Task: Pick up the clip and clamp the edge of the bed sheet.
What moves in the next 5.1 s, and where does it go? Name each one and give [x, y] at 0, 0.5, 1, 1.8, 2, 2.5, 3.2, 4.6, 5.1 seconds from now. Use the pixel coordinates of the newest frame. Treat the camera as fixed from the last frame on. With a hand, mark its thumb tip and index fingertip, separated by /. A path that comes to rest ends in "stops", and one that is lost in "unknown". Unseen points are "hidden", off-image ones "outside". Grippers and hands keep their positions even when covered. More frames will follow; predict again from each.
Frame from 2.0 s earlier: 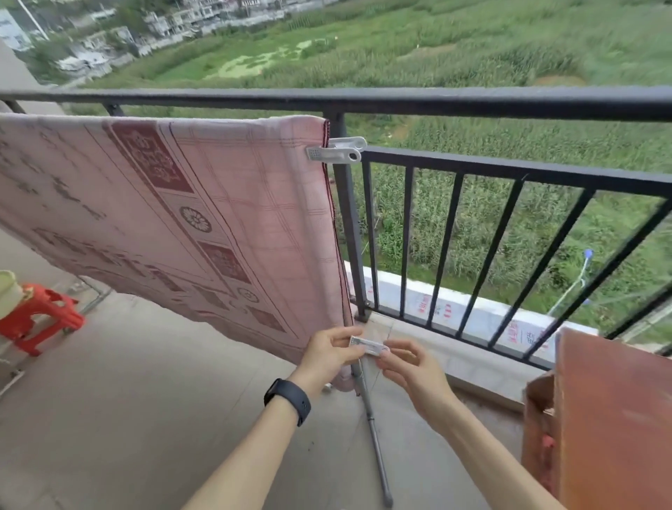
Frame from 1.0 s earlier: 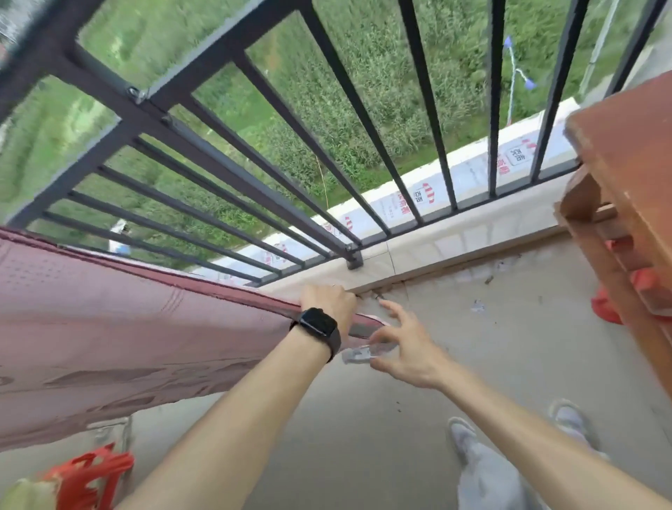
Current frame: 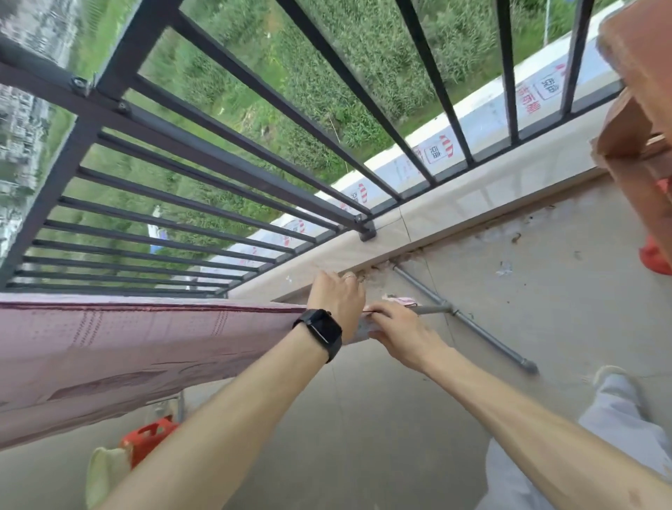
gray plastic clip: [366, 326] [369, 357] [401, 378] [410, 376] [407, 378] [412, 456] [424, 429] stops
left hand: [351, 299]/[347, 289] [358, 340]/[347, 338] [365, 370]/[359, 368] [381, 374]/[366, 382] [385, 370]/[375, 374] [387, 458]/[378, 459] unknown
right hand: [373, 333]/[369, 319] [373, 369]/[372, 351] [417, 391]/[420, 373] [428, 393]/[429, 378] [424, 389]/[423, 382] [423, 462]/[410, 423] unknown

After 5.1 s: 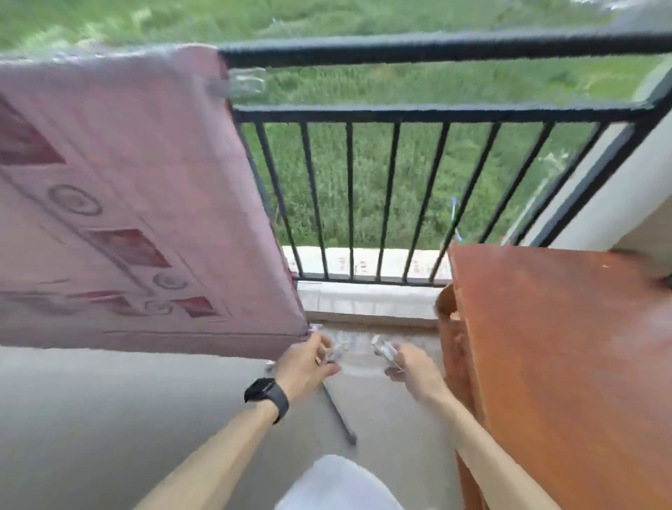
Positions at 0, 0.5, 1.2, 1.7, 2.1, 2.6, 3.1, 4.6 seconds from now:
gray plastic clip: [336, 351] [75, 363] outside outside outside outside outside outside
gray plastic clip: [385, 350] [81, 324] outside outside outside outside outside outside
left hand: [341, 365]/[331, 347] [91, 370]/[82, 361] outside outside outside outside outside outside
right hand: [393, 355]/[378, 360] [73, 362]/[95, 343] outside outside outside outside outside outside

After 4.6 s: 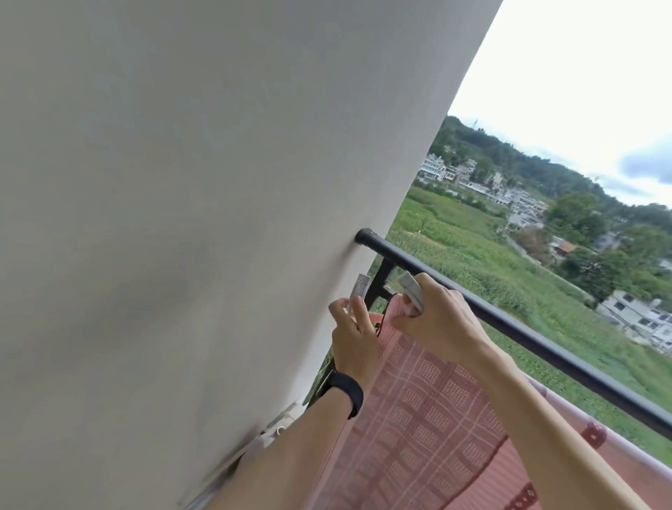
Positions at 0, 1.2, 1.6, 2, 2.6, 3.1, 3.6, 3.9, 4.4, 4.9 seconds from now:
gray plastic clip: [359, 289] [365, 305] [390, 316] [389, 320] [389, 316] [389, 316] hidden hidden hidden hidden
gray plastic clip: [412, 290] [416, 284] [421, 281] [426, 278] [312, 490] outside outside outside outside outside
left hand: [359, 298]/[356, 306] [359, 305]/[350, 300] [388, 310]/[387, 299] [385, 313]/[381, 292] outside/[304, 490] outside outside [228, 509]/outside outside outside
right hand: [393, 317]/[413, 304] [392, 304]/[412, 299] [401, 298]/[419, 298] [405, 289]/[420, 289] [321, 462]/[294, 476] outside outside/[273, 497] outside/[280, 451] [287, 499]/[285, 498] outside

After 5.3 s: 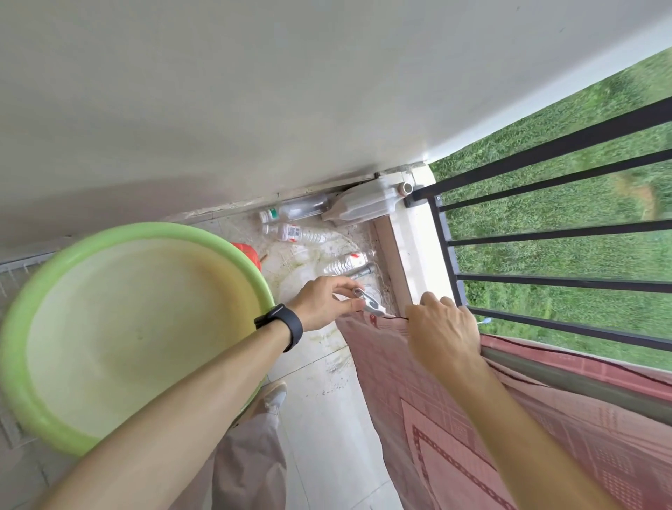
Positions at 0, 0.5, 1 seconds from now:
gray plastic clip: [371, 303] [388, 307] [396, 311]
left hand: [369, 303]/[365, 293] [385, 303]/[382, 297] [394, 302]/[397, 296]

